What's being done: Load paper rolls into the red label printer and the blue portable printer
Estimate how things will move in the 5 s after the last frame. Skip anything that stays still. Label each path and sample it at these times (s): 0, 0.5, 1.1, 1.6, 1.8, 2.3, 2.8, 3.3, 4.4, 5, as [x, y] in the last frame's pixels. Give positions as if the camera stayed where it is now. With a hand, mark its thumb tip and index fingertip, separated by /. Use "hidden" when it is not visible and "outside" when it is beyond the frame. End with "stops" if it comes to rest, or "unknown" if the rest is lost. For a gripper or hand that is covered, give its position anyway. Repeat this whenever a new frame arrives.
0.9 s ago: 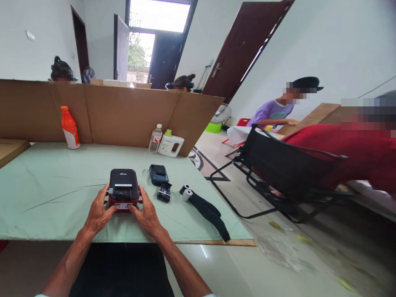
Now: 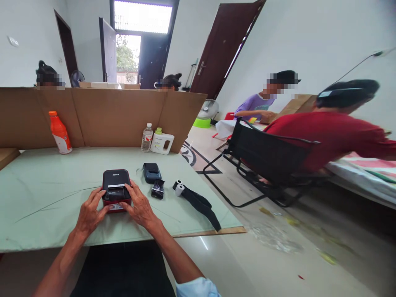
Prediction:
red and black label printer: [116, 190] [117, 190] [118, 190] [116, 187] [116, 187] [115, 186] [119, 181] stops
black paper roll with black tail: hidden hidden hidden [116, 195] [116, 195] [113, 190] [128, 170] [180, 161] hidden hidden
left hand: [108, 204]/[107, 191] [109, 203]/[108, 191] [109, 204]/[108, 193] [104, 184]/[108, 180] [106, 182]/[111, 177] [109, 177]/[109, 174] [126, 174]/[126, 166] [169, 164]/[169, 167] [175, 194]/[181, 189] [173, 191]/[181, 185]
right hand: [121, 203]/[123, 184] [121, 203]/[123, 183] [121, 203]/[124, 182] [124, 200]/[122, 180] [124, 197]/[119, 184] [120, 185]/[112, 185] [132, 171]/[125, 167] [192, 160]/[187, 164] [207, 204]/[211, 211] [203, 208]/[200, 210]

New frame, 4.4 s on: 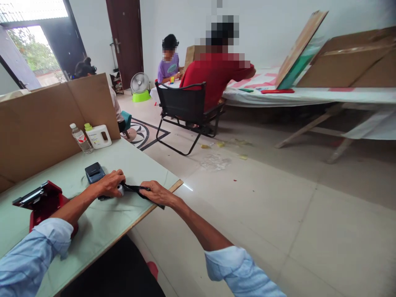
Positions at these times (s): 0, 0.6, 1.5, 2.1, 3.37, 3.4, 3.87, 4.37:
white paper roll with black tail: [121, 189] [116, 188] [113, 192] [108, 204] outside outside outside outside
left hand: [120, 194]/[124, 186] [116, 194]/[120, 184] [111, 198]/[117, 196] [103, 207]/[108, 203] outside/[52, 284] outside/[52, 285] outside/[42, 286] outside/[49, 289]
right hand: [141, 191]/[146, 195] [139, 197]/[139, 199] [141, 203]/[138, 192] [132, 200]/[129, 190] outside outside outside outside

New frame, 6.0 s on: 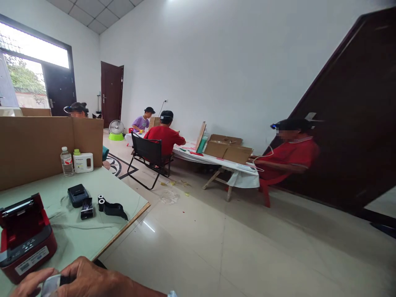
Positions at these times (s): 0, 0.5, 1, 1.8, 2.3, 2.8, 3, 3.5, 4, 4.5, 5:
white paper roll with black tail: [51, 285] [48, 287] [45, 288] [21, 279] [20, 254] [36, 236] [34, 238] [32, 241] [29, 240] [27, 241] hidden

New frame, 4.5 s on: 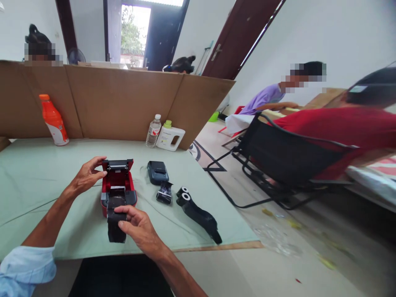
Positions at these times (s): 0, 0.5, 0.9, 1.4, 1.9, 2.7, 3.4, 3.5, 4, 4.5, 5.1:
red and black label printer: [118, 189] [118, 193] [117, 192] [116, 192] [117, 191] [83, 177] stops
small roll in black wrapper: [164, 194] [164, 194] [164, 194] [164, 194] [164, 194] [164, 194] [164, 194] [164, 194] [164, 194] [168, 185] [168, 184]
left hand: [108, 172]/[109, 159] [105, 209]/[110, 186] [107, 208]/[109, 188] [106, 208]/[107, 188] [108, 208]/[106, 183] [76, 191]/[69, 171] [126, 207]/[135, 199] [131, 199]/[139, 192] [152, 182]/[152, 157] [157, 181]/[158, 155] [148, 182]/[149, 153]
right hand: [116, 224]/[114, 212] [136, 213]/[136, 192] [127, 210]/[126, 181] [125, 210]/[126, 182] unknown

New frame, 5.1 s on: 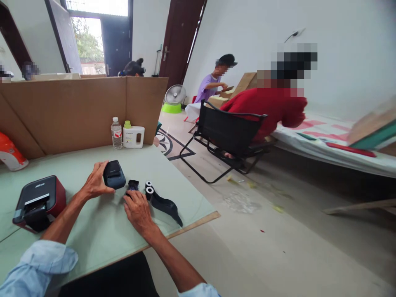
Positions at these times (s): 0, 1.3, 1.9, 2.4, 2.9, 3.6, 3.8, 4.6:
blue portable printer: [114, 175] [102, 201] stops
right hand: [126, 204]/[122, 199] [108, 205]/[107, 196] [104, 206]/[104, 192] [105, 207]/[106, 192] stops

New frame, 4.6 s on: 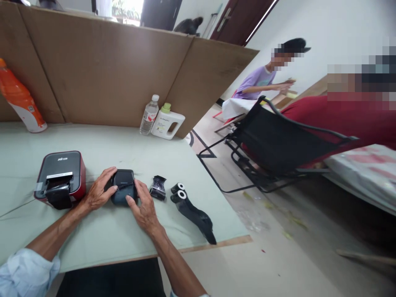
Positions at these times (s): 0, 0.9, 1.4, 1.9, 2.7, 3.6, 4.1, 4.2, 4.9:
left hand: [116, 186]/[119, 169] [117, 183]/[121, 176] [118, 190]/[122, 177] [121, 198]/[121, 175] [118, 203]/[116, 169] [120, 203]/[115, 178] [119, 203]/[115, 179] [119, 204]/[115, 180] [120, 206]/[115, 183]
right hand: [129, 196]/[133, 178] [129, 196]/[132, 178] [129, 183]/[124, 185] [132, 192]/[132, 180] [127, 194]/[132, 177] [127, 195]/[132, 177] stops

